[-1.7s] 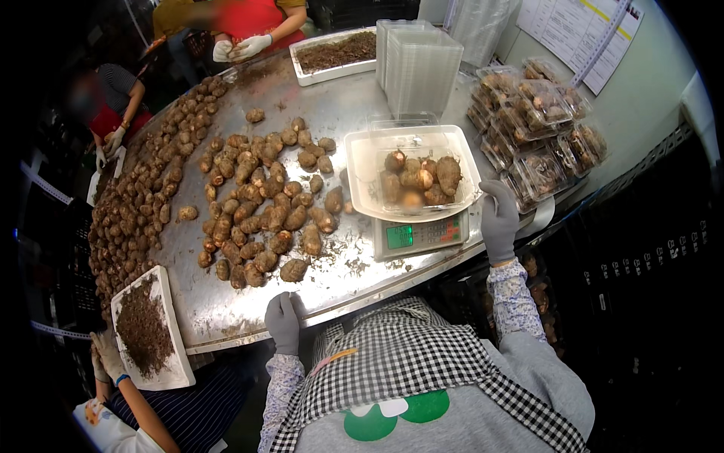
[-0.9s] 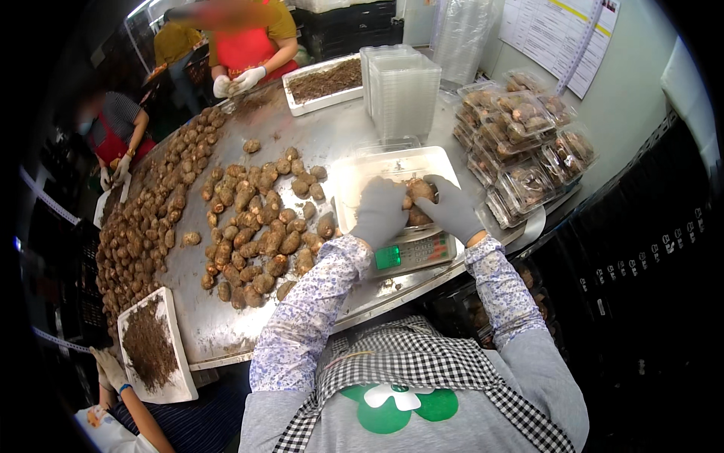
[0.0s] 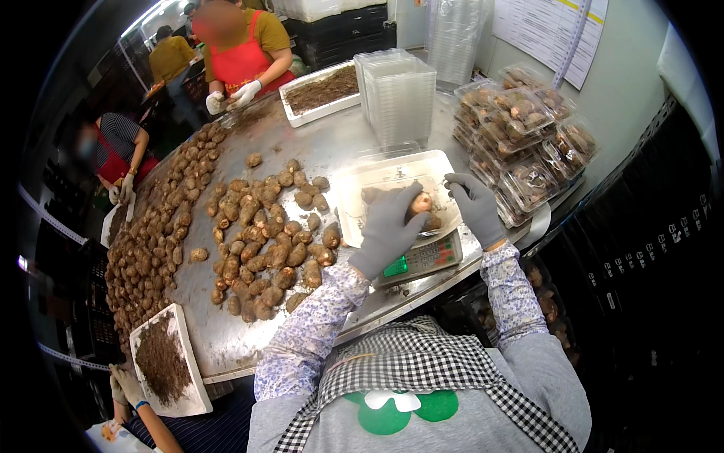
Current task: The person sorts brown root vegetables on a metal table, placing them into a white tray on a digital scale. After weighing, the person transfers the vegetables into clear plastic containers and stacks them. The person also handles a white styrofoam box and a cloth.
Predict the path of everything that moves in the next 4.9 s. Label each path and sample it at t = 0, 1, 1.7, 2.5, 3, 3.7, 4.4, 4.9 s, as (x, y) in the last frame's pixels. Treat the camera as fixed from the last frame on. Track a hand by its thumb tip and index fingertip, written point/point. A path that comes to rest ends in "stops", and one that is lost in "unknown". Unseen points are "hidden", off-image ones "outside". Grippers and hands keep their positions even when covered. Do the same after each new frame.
clear plastic clamshell container: (405, 206) (401, 211) (404, 215) (411, 219) (531, 175) (540, 167) stops
clear plastic clamshell container: hidden hidden hidden hidden hidden hidden (385, 61) (388, 37)
left hand: (424, 214)/(415, 186) (326, 166)/(325, 162) (372, 219)/(380, 205) (376, 246)/(379, 241) (516, 217)/(521, 207) (314, 269)/(315, 264) (290, 329)/(290, 326) (288, 327)/(288, 324)
right hand: (455, 187)/(450, 178) (466, 185)/(467, 174) (453, 205)/(451, 196) (459, 227)/(453, 222) (564, 195)/(566, 188) (472, 160)/(470, 150) (403, 81)/(402, 79) (411, 41)/(412, 39)

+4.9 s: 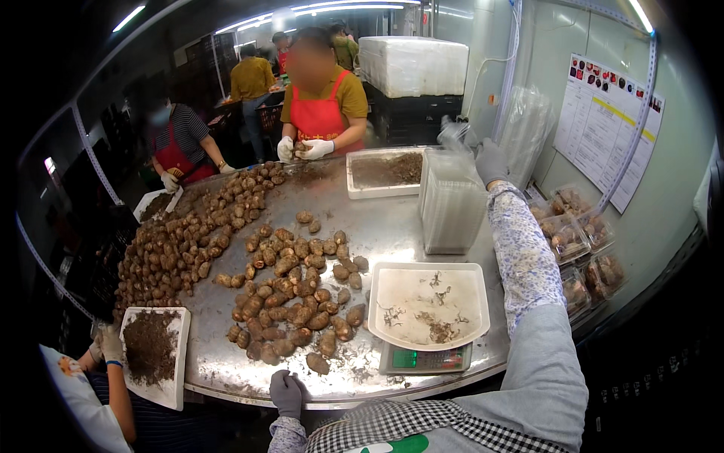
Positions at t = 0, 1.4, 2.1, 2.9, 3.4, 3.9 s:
clear plastic clamshell container: (457, 138) (426, 306) stops
round brown taro root: (317, 364) (317, 364) (313, 363) (303, 365) (283, 369) (300, 390)
left hand: (286, 377)/(287, 375) (294, 376)/(295, 372) (294, 369)/(296, 363) (292, 369)/(303, 360) (277, 376)/(283, 358) (302, 373)/(306, 366)
right hand: (477, 149)/(478, 147) (367, 375)/(373, 372) (317, 366)/(330, 360) (314, 373)/(326, 377) (338, 353)/(337, 337) (330, 356)/(334, 341)

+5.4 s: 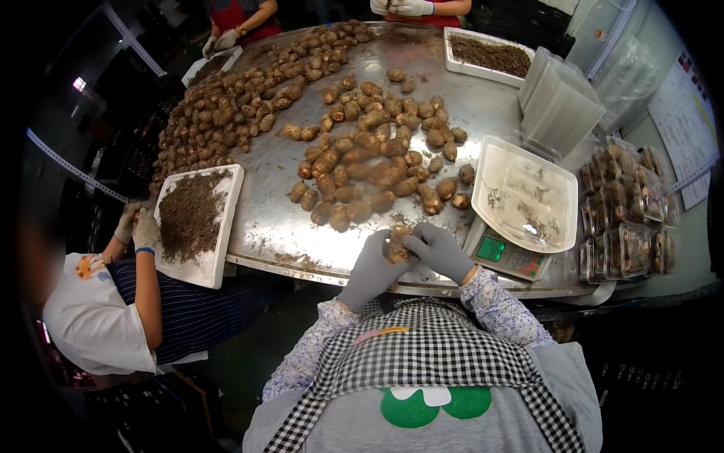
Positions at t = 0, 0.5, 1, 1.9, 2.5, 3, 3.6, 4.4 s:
round brown taro root: hidden hidden hidden (395, 255) (350, 246) (330, 262) (399, 262) hidden
oblong brown taro root: (398, 243) (394, 240) (395, 248) (398, 265) stops
brown taro root with pale tip: (430, 198) (430, 198) (430, 198) (411, 222) (357, 217) (345, 243) (421, 253) hidden
brown taro root: (382, 200) (382, 200) (382, 200) (382, 200) (382, 200) (386, 202) (418, 216) (550, 172)
left hand: (409, 262)/(390, 233) (402, 255)/(384, 231) (397, 262)/(389, 240) (405, 225)/(399, 208) (342, 222)/(351, 213) (349, 257)/(342, 239) (415, 227)/(420, 212) (549, 194)/(543, 170)
right hand: (405, 239)/(416, 247) (402, 246)/(411, 247) (413, 232)/(423, 233) (426, 227)/(424, 219) (415, 228)/(410, 216) (388, 212)/(387, 190) (429, 223)/(432, 216) (534, 241)/(539, 234)

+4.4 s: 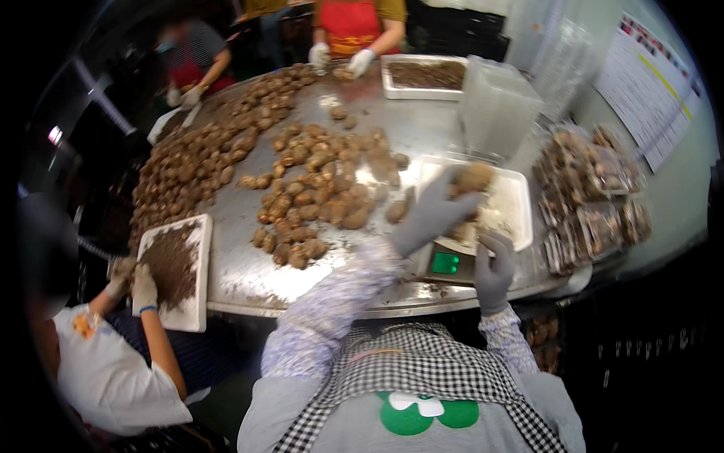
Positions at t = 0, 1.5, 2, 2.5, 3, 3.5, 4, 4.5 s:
brown taro root: (473, 178) (490, 234) stops
plump brown taro root: (316, 248) (349, 249) (352, 248) (348, 253) (351, 258) (400, 227) (472, 221) (484, 212)
round brown taro root: (299, 257) (299, 257) (299, 257) (299, 257) (299, 257) (299, 257) (308, 253) (329, 255)
left hand: (479, 199)/(473, 177) (354, 261)/(351, 236) (337, 249)/(357, 239) (332, 248)/(353, 244) (354, 271)/(348, 239) (331, 269)/(319, 247) (321, 262)/(308, 242) (314, 256)/(330, 242)
right hand: (481, 247)/(483, 239) (362, 258)/(370, 262) (361, 265)/(371, 261) (363, 269)/(367, 260) (359, 273)/(352, 242) (403, 241)/(406, 207) (455, 222)/(458, 200) (349, 271)/(343, 234)

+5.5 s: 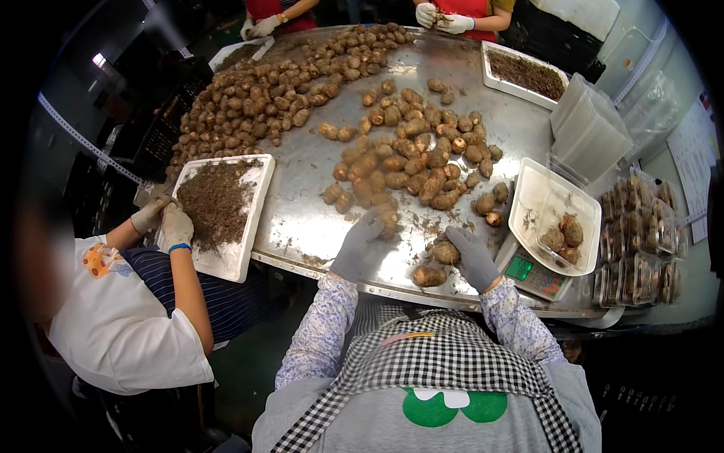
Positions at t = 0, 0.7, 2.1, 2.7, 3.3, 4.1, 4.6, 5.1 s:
round brown taro root: (446, 253) (480, 265) hidden hidden hidden hidden hidden hidden
oval brown taro root: (386, 224) (468, 239) hidden hidden hidden hidden hidden hidden
oval brown taro root: hidden hidden hidden (412, 227) (456, 230) (565, 229) (570, 254) (570, 254)
small brown taro root: hidden hidden hidden (398, 213) (439, 223) (458, 233) (466, 256) (508, 284)
left hand: (381, 220)/(390, 207) (444, 223)/(459, 213) (348, 205)/(341, 187) (392, 208)/(413, 206) (436, 233)/(451, 215) (459, 243)/(457, 227) (470, 267)/(468, 249) (467, 259)/(469, 255)
right hand: (448, 237)/(441, 231) (466, 254)/(472, 221) (497, 229)/(499, 215) (438, 240)/(435, 215) (466, 238)/(466, 218) (585, 210)/(587, 207) (512, 270)/(518, 251) (503, 296)/(507, 278)

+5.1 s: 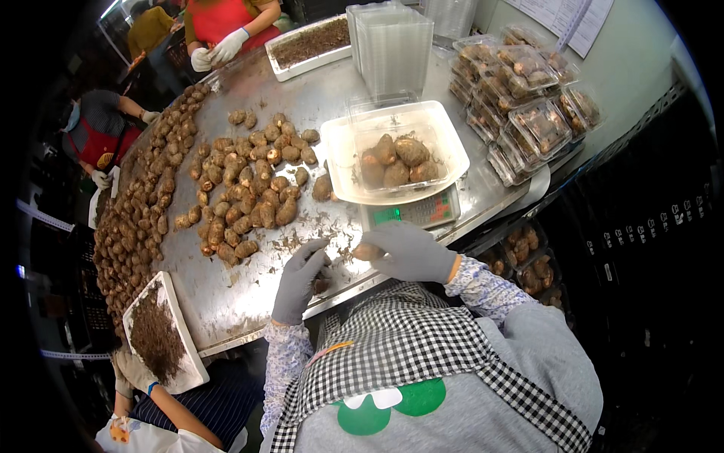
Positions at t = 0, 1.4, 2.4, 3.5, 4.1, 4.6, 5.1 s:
small brown taro root: (368, 250) (422, 133) (307, 242) (292, 246) hidden hidden (296, 242)
brown taro root: hidden hidden hidden (261, 194) (301, 228) (416, 170) (409, 170)
left hand: (321, 254)/(328, 246) (280, 257)/(290, 249) (232, 236)/(219, 237) (261, 203)/(249, 195) (283, 234)/(295, 223) (292, 229)/(305, 225) (271, 249)/(282, 243)
right hand: (376, 261)/(367, 244) (448, 175)/(444, 173) (310, 249)/(306, 231) (310, 250)/(307, 245) (311, 237)/(304, 213) (419, 176)/(422, 151) (483, 157)/(482, 150)

